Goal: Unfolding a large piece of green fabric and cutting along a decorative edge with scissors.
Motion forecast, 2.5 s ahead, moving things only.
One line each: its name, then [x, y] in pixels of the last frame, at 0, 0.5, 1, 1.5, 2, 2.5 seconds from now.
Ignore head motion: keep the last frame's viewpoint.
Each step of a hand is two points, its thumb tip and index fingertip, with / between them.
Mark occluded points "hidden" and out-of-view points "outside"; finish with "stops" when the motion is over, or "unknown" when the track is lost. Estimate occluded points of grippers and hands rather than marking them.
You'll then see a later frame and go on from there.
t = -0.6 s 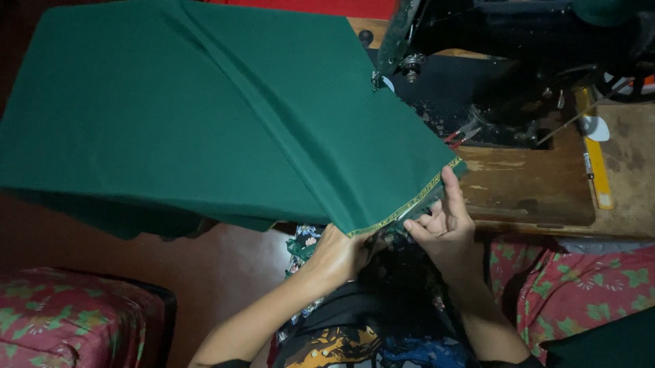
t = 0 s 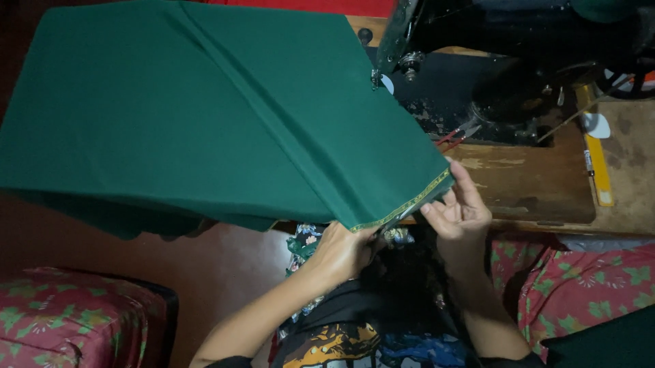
metal fabric scissors: [392, 224] [392, 225] [392, 222] [405, 213] [408, 213] [434, 201]
narrow green fabric strip: [422, 206] [421, 208] [419, 210] [426, 206] [425, 209] [481, 200]
left hand: [379, 245]/[379, 241] [382, 242]/[387, 234] [382, 238]/[393, 220] [391, 238]/[399, 213] [401, 240]/[406, 222] [416, 245]/[407, 214]
right hand: [422, 208]/[457, 164] [419, 210]/[456, 166] [415, 217]/[456, 169] [416, 221]/[473, 166] [410, 225]/[464, 171] [502, 196]/[570, 166]

